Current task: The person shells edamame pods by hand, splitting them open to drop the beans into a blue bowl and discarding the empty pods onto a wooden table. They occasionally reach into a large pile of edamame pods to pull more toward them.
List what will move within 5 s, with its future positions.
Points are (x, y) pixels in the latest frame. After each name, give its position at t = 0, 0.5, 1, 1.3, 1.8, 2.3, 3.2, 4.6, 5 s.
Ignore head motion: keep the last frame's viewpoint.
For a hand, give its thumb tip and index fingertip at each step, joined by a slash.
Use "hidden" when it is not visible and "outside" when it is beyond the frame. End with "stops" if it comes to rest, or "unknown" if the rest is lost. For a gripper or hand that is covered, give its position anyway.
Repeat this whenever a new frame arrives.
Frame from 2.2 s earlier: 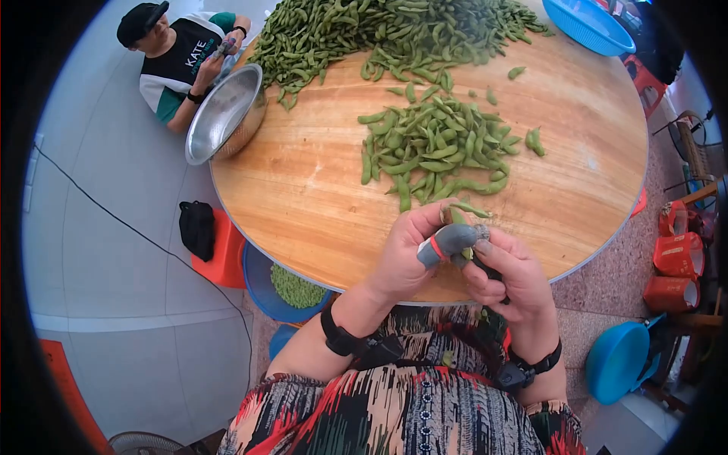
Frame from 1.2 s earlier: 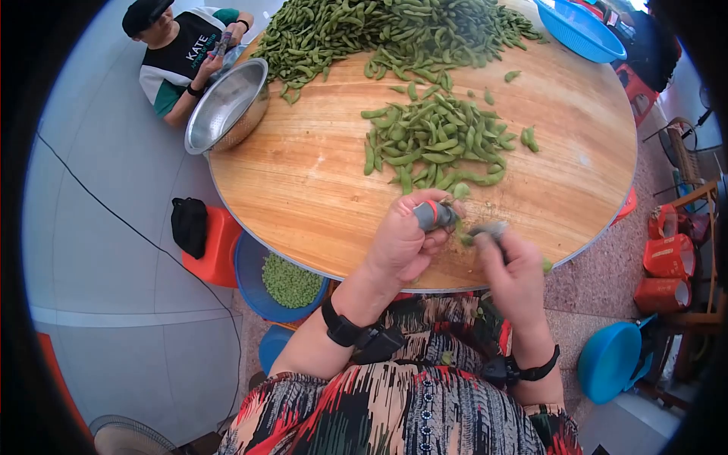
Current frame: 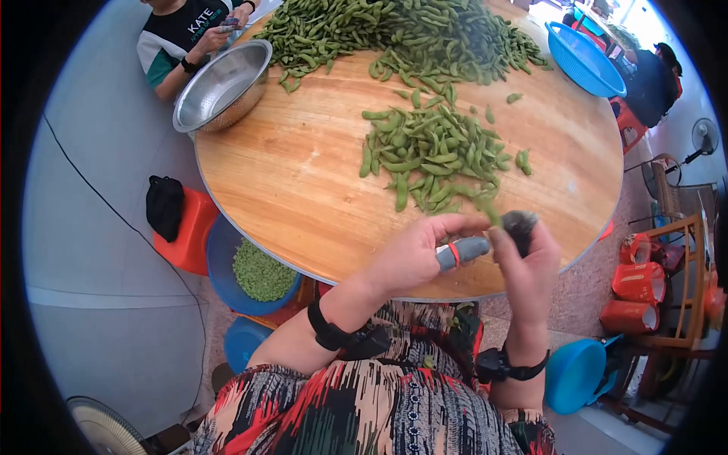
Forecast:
small curved knife with black handle: (518, 233) (470, 251) (466, 259) (488, 238) (502, 246) (481, 249) (487, 223) (471, 232) (474, 217)
green edamame pod: (489, 210) (450, 217) (456, 242) (469, 221) (493, 223) (463, 225) hidden hidden hidden
green edamame pod: hidden hidden hidden hidden hidden hidden (465, 208) (447, 218) (459, 200)
left hand: (477, 245)/(490, 233) (456, 219)/(465, 214) (460, 226)/(463, 228) (474, 235)/(476, 223) (469, 250)/(478, 227) (439, 248)/(448, 240) (438, 208)/(445, 192) (460, 234)/(453, 220) (442, 208)/(458, 190)
right hand: (496, 230)/(500, 224) (477, 240)/(458, 239) (471, 245)/(454, 244) (481, 237)/(471, 240) (489, 239)/(490, 225) (457, 241)/(466, 252) (470, 220)/(485, 220) (462, 234)/(454, 230) (474, 214)/(463, 216)

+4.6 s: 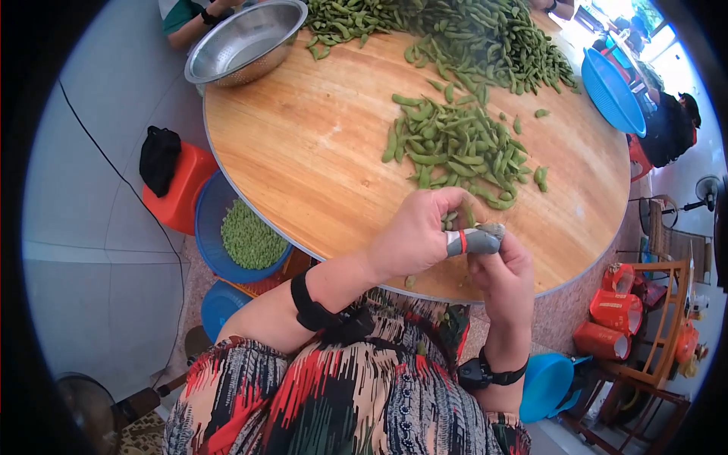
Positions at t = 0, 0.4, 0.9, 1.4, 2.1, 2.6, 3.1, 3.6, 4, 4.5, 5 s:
small curved knife with black handle: (491, 241) (496, 227) (506, 226) (482, 238) (489, 223) (534, 208) (497, 247) (483, 249) (485, 263) (500, 226) (511, 228)
handful of shelled beans: (450, 222) (447, 215) (443, 207) (438, 198) (440, 201) (445, 208) (451, 216) (444, 214) (448, 211) (452, 209) (455, 228)
green edamame pod: (471, 223) (486, 208) hidden hidden hidden hidden hidden hidden hidden hidden hidden
green edamame pod: hidden hidden (481, 235) (470, 230) (470, 208) (489, 254) hidden hidden hidden hidden hidden
green edamame pod: hidden hidden hidden hidden hidden (518, 190) (480, 222) (465, 219) (473, 230) (475, 228) (483, 225)
left hand: (483, 242)/(477, 226) (471, 213)/(487, 198) (471, 217)/(490, 212) (473, 207)/(474, 210) (470, 216)/(470, 202) (471, 247)/(485, 240) (479, 232)/(483, 221) (475, 226)/(472, 217) (478, 232)/(480, 229) (480, 226)/(479, 204) (476, 241)/(490, 203)
right hand: (483, 242)/(475, 236) (497, 224)/(485, 224) (495, 226)/(489, 234) (482, 222)/(467, 226) (496, 216)/(485, 226) (522, 202)/(524, 205) (505, 236)/(493, 238) (483, 243)/(475, 256) (490, 243)/(479, 242) (492, 226)/(488, 229) (505, 221)/(499, 218)

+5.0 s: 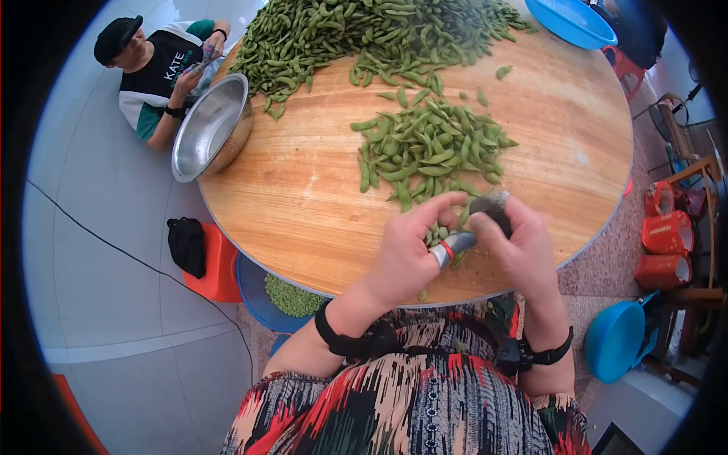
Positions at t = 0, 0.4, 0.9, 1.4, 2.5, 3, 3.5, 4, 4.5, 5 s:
small curved knife with black handle: (493, 214) (493, 233) (489, 216) (486, 221) (495, 231) (502, 218) (467, 238) (460, 241) (469, 231) (460, 214)
handful of shelled beans: (437, 234) (440, 242) (447, 243) (437, 229) hidden hidden (410, 213) (413, 226) (419, 214) (426, 224)
green edamame pod: (463, 222) (471, 235) (470, 245) (456, 255) hidden hidden hidden hidden hidden hidden
green edamame pod: hidden hidden hidden hidden hidden hidden (449, 224) (445, 220) (436, 214) (445, 203)
left hand: (464, 239)/(464, 197) (469, 263)/(478, 213) (475, 257)/(473, 192) (455, 248)/(470, 201) (416, 194)/(417, 186) (468, 241)/(479, 212) (442, 210)/(444, 207) (448, 226)/(437, 227) (445, 217)/(446, 213) (433, 210)/(443, 184)
right hand: (482, 210)/(479, 208) (476, 247)/(479, 236) (473, 221)/(471, 215) (478, 237)/(471, 222) (473, 263)/(470, 248) (482, 219)/(491, 212) (467, 225)/(457, 240) (464, 234)/(451, 246) (454, 232)/(446, 243) (448, 222)/(457, 223)

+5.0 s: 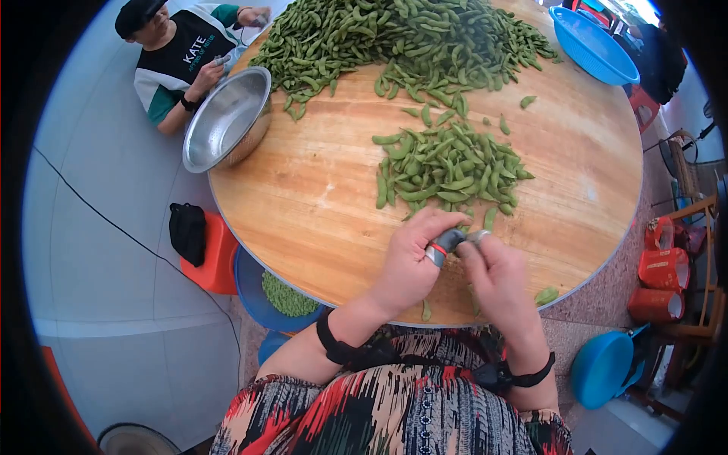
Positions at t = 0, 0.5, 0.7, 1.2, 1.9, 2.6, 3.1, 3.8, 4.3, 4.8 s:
small curved knife with black handle: (474, 243) (500, 252) (503, 256) (509, 239) (471, 275) (489, 269) (493, 243) (494, 248) (505, 246) (471, 268)
handful of shelled beans: (442, 251) (447, 259) (464, 261) (434, 248) (422, 235) (441, 249) (454, 256) (443, 248) (434, 241) (415, 238)
green edamame pod: (462, 232) (465, 260) (472, 259) (447, 375) hidden hidden hidden hidden hidden hidden
green edamame pod: (490, 217) (490, 217) (490, 217) (490, 217) (458, 252) (455, 244) (471, 253) (491, 388) hidden hidden
green edamame pod: hidden hidden hidden hidden hidden hidden hidden (462, 228) (476, 240) (448, 254)
left hand: (449, 237)/(463, 213) (465, 265)/(463, 236) (465, 269)/(469, 253) (440, 220)/(451, 224) (451, 237)/(449, 232) (473, 262)/(471, 245) (471, 261)/(478, 219) (425, 213)/(428, 213) (465, 250)/(471, 221) (447, 234)/(449, 231)
right hand: (463, 250)/(470, 252) (484, 252)/(482, 256) (485, 256)/(489, 261) (493, 261)/(490, 253) (477, 267)/(469, 287) (471, 264)/(465, 269) (485, 242)/(486, 244) (484, 259)/(476, 252) (496, 231)/(496, 233) (474, 260)/(466, 280)

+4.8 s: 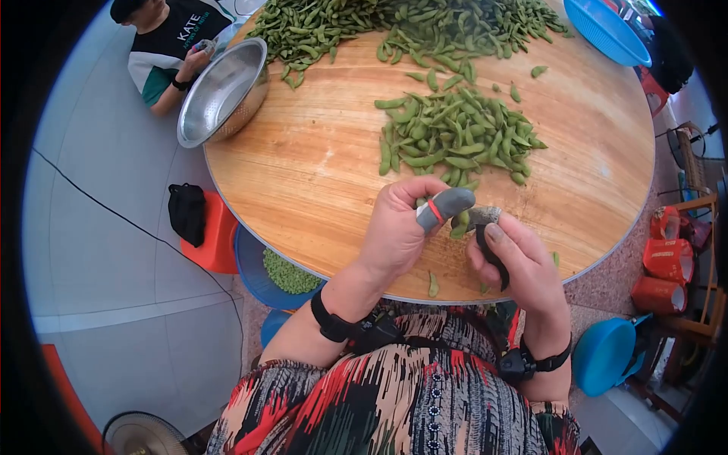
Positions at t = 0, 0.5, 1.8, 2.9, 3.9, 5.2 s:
small curved knife with black handle: (483, 239) (479, 247) (499, 230) (484, 259) (482, 235) (516, 228)
handful of shelled beans: (422, 204) (435, 210) (449, 210) hidden (425, 203) (455, 241)
green edamame pod: (460, 222) (465, 239) (475, 212) (427, 347) hidden hidden
green edamame pod: hidden hidden hidden (464, 192) (463, 211) (483, 237)
left hand: (459, 199)/(461, 196) (470, 212)/(467, 217) (481, 220)/(474, 208) (424, 176)/(432, 156) (464, 201)/(464, 192) (480, 246)/(496, 219)
right hand: (488, 230)/(478, 252) (481, 233)/(467, 244) (493, 230)/(492, 233) (472, 282)/(461, 252) (490, 219)/(476, 247) (494, 234)/(494, 235)

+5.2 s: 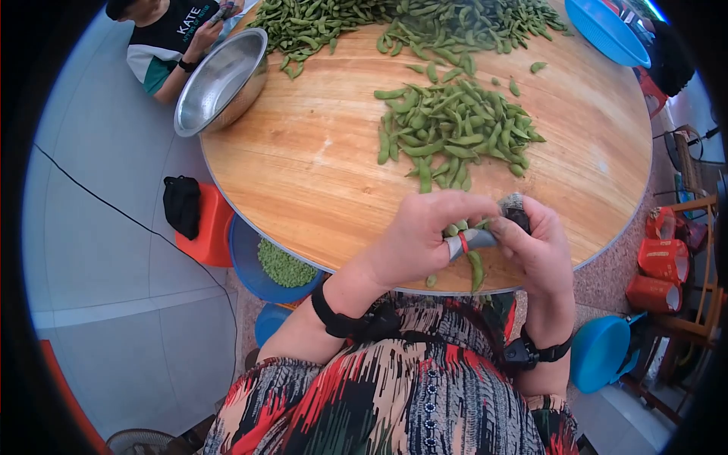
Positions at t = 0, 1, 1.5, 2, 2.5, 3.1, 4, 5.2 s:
small curved knife with black handle: (515, 217) (526, 203) (503, 191) (511, 230) (508, 220) (487, 233) (495, 197) (480, 221)
handful of shelled beans: (455, 229) (460, 218) (455, 219) (446, 210) (435, 201) (436, 199) (436, 189) (420, 186)
green edamame pod: (483, 224) (500, 216) (492, 219) (497, 351) hidden hidden hidden hidden
green edamame pod: hidden hidden hidden (468, 197) (485, 208) (474, 211) (476, 191) (428, 246)
left hand: (479, 235)/(496, 207) (492, 253)/(496, 222) (487, 230)/(484, 226) (438, 168)/(448, 167) (470, 208)/(480, 190) (471, 206)/(470, 201) (470, 194)/(470, 186) (457, 187)/(457, 172)
right hand: (494, 223)/(493, 224) (512, 208)/(507, 212) (502, 188)/(508, 187) (487, 285)/(486, 264) (501, 205)/(492, 212) (491, 221)/(478, 241) (486, 205)/(476, 208) (486, 210)/(472, 227)

